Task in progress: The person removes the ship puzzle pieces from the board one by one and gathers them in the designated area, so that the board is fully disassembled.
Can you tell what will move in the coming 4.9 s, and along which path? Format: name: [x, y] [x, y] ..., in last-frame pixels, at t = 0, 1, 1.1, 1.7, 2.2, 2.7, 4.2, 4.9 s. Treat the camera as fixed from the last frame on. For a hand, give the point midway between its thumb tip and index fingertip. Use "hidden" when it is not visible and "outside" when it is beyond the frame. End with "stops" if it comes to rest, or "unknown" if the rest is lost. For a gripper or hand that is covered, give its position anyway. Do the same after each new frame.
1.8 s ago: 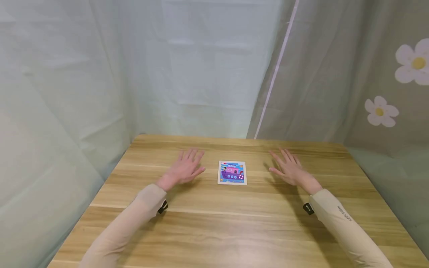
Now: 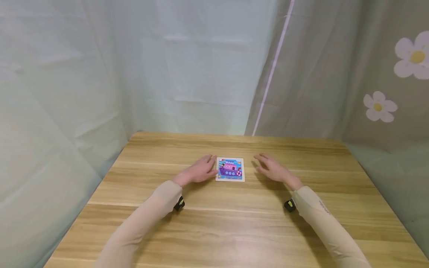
right hand: [249, 162] [235, 161] [235, 161] [233, 161] stops

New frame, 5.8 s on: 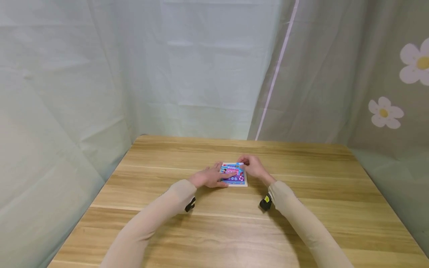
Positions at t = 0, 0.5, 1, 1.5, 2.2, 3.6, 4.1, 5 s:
light blue sky corner puzzle piece: [240, 165] [242, 162] [250, 162] [254, 163] [257, 166] hidden hidden [258, 166]
right hand: [232, 165] [236, 162] [243, 160] [248, 161] [251, 163] [242, 158] [233, 161] [227, 168]

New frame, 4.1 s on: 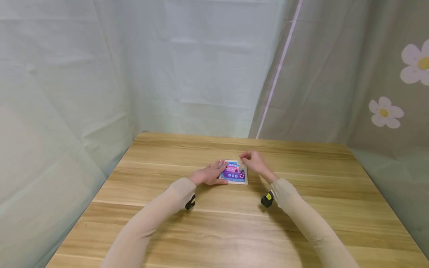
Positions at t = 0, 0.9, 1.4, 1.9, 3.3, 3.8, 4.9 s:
blue puzzle piece with ship cabin windows: [233, 165] [233, 165] [233, 164] [235, 162] [260, 160] [267, 160] [270, 163]
right hand: [234, 159] [228, 165] [228, 165] [229, 165] [256, 160] [263, 160] [266, 163]

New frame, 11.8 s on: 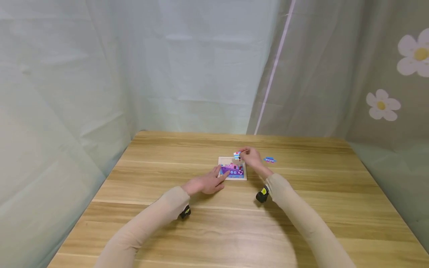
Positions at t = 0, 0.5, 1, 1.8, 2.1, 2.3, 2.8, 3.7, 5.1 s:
blue corner puzzle piece with red and white markings: [237, 156] [247, 156] [256, 156] [270, 158] [272, 158] [274, 158] [280, 159] [281, 160] hidden
right hand: [233, 154] [244, 154] [252, 153] [266, 156] [269, 156] [272, 156] [278, 157] [277, 159] [266, 150]

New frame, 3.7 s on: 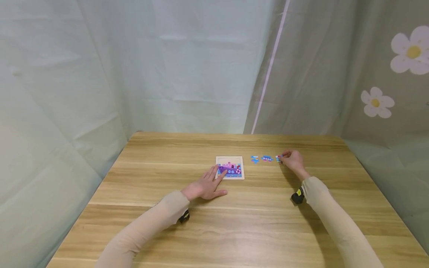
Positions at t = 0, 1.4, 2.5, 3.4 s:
right hand: [274, 158] [263, 149] [237, 161] [228, 166]

